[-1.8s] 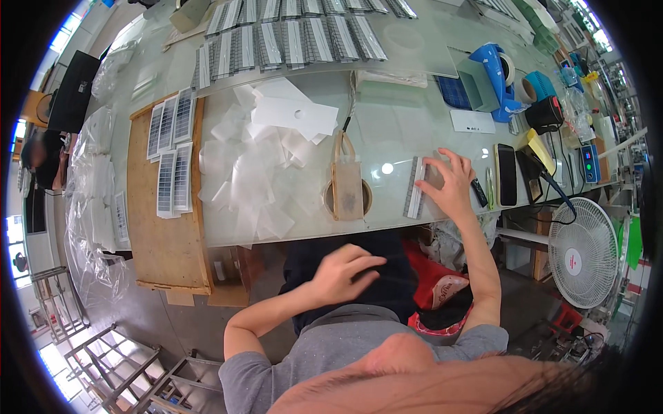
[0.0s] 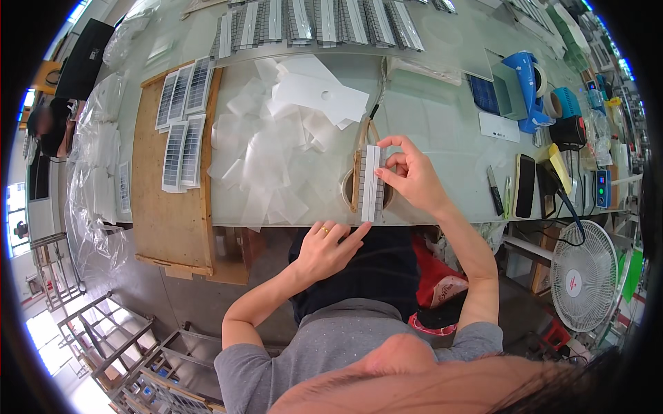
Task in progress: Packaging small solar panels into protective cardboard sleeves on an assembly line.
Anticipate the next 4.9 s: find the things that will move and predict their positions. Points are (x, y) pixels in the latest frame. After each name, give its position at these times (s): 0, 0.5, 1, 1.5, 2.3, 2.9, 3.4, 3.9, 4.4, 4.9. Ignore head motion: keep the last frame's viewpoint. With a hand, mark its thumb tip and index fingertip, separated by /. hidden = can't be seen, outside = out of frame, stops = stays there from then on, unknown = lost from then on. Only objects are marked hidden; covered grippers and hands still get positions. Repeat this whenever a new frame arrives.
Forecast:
white backing sheet with hole: (324, 97) (324, 97) (324, 97) (324, 97) (322, 96) (317, 105) (291, 111) (371, 187) stops
left hand: (358, 243)/(370, 223) (355, 241)/(370, 224) (351, 241)/(369, 225) (347, 241)/(368, 225) (349, 118)/(349, 105) (337, 110)/(338, 106) (282, 158)/(275, 154) (350, 232)/(358, 229) (349, 229)/(355, 226) (352, 226)/(358, 221)
right hand: (379, 172)/(380, 148) (379, 174)/(381, 148) (374, 170)/(382, 148) (374, 170)/(379, 150) (377, 136)/(383, 119) (347, 97)/(349, 102) (357, 86)/(365, 86) (382, 170)/(394, 173) (382, 169)/(395, 176) (379, 185)/(398, 177)

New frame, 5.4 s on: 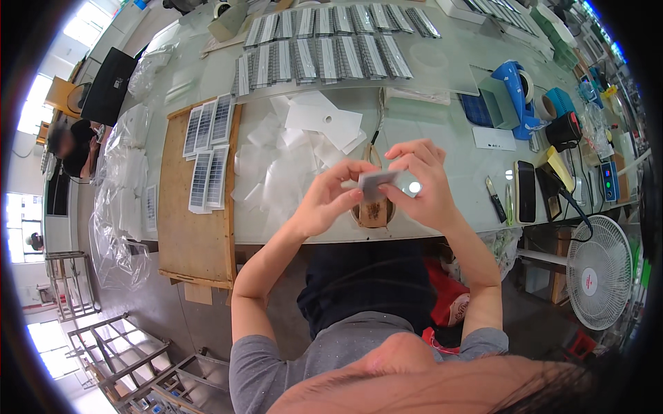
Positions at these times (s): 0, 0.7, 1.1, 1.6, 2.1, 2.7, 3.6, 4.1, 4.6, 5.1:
solar cell strip panel: (377, 183) (371, 203) (371, 203) (362, 202) (226, 178) (362, 201) (340, 226) (170, 140) (189, 131) (189, 131)
left hand: (361, 192)/(369, 176) (359, 202)/(373, 196) (359, 202)/(373, 199) (351, 207)/(355, 195) (227, 178)/(231, 166) (339, 215)/(343, 199) (328, 228)/(335, 209) (171, 143)/(170, 134) (192, 127)/(185, 121) (306, 189)/(301, 156)
right hand: (386, 185)/(393, 177) (383, 202)/(387, 201) (385, 200)/(387, 199) (374, 200)/(373, 200) (391, 196)/(388, 186) (383, 192)/(384, 193) (392, 189)/(402, 173) (405, 189)/(414, 179) (412, 187)/(420, 177) (416, 120)/(417, 115)

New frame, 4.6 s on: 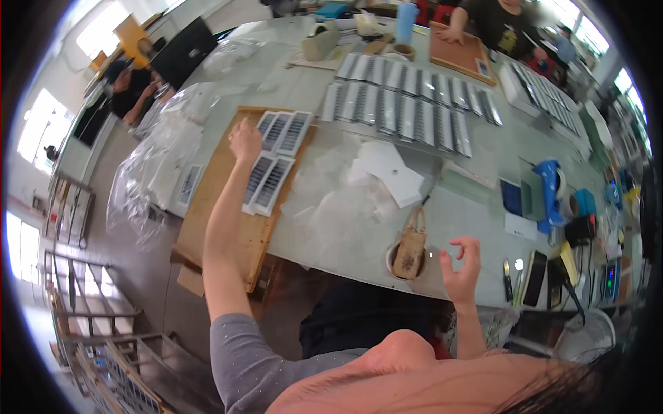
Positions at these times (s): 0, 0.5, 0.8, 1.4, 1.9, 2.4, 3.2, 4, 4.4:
stack of solar cell strips: (461, 132) (461, 132) (461, 132) (460, 139) (468, 184) (467, 258) (457, 266) (462, 260) (462, 260)
left hand: (256, 127)/(251, 119) (351, 226)/(358, 195) (428, 207)/(439, 199) (458, 157)/(457, 159) (467, 195)/(467, 190) (467, 272)/(464, 261) (460, 288)/(447, 261) (374, 247)/(378, 228) (349, 230)/(347, 203)
right hand: (445, 251)/(454, 244) (465, 195)/(466, 190) (467, 120)/(465, 108) (456, 120)/(452, 111) (497, 165)/(494, 159) (474, 260)/(470, 257) (462, 267)/(464, 264) (462, 194)/(470, 182) (488, 172)/(488, 163)

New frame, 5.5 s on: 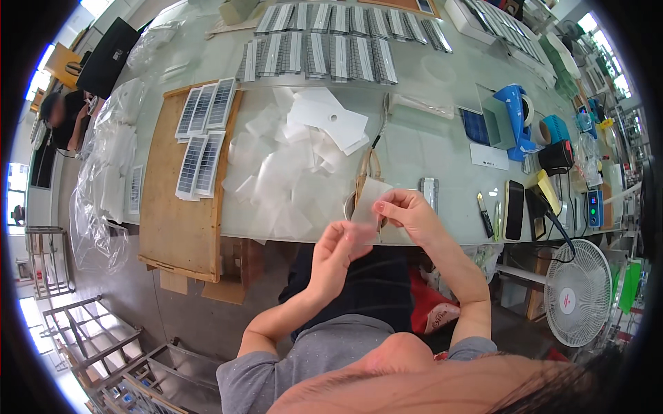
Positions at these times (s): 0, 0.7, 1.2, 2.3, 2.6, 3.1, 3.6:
left hand: (348, 231)/(353, 225) (359, 247)/(360, 243) (361, 253)/(365, 244) (360, 261)/(370, 243) stops
right hand: (376, 203)/(372, 208) (378, 194)/(386, 191) (398, 188)/(407, 171) (378, 182)/(380, 168) (376, 186)/(378, 172) stops

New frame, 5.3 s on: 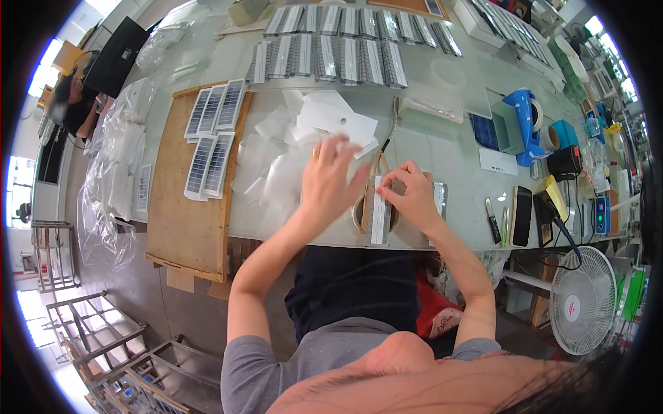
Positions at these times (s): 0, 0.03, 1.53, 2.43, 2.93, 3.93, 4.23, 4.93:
solar cell strip panel: (379, 209) (378, 210) hidden hidden (394, 200) (373, 223) (348, 236) (202, 112)
white backing sheet with hole: (341, 121) (341, 121) (377, 212) (376, 209) hidden hidden hidden hidden
left hand: (366, 176)/(360, 159) (368, 165)/(361, 148) (358, 253)/(364, 250) (361, 246)/(367, 238) (365, 193)/(376, 184) (361, 230)/(346, 213) (341, 237)/(343, 221) (198, 115)/(196, 105)
right hand: (378, 192)/(385, 185) (379, 191)/(386, 185) (384, 204)/(397, 209) (382, 213)/(399, 204) (395, 195)/(409, 182) (384, 214)/(404, 192) (371, 217)/(384, 193) (426, 136)/(430, 117)

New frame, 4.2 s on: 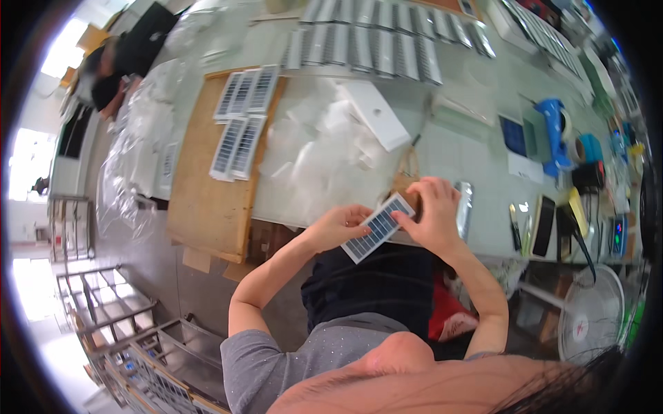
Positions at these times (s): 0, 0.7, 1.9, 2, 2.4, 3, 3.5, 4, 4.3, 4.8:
solar cell strip panel: (378, 228) (237, 93) stops
translucent film sheet: hidden hidden hidden (306, 146) (393, 218) (407, 219) (408, 212) (406, 204) stops
left hand: (369, 229)/(373, 214) (234, 96)/(233, 87) (317, 144)/(316, 139) (307, 140)/(309, 135) (379, 214)/(386, 193) (383, 255)/(393, 252) (390, 248)/(393, 244) (388, 246)/(389, 240) (393, 252)/(394, 238) (388, 260)/(398, 243)
right hand: (401, 213)/(416, 190) (461, 139)/(467, 120) (425, 190)/(432, 165) (415, 197)/(423, 172) (408, 220)/(411, 211) (414, 200)/(423, 198) (415, 193)/(425, 192) (414, 189)/(424, 184) (421, 187)/(435, 170) (462, 215)/(475, 184)

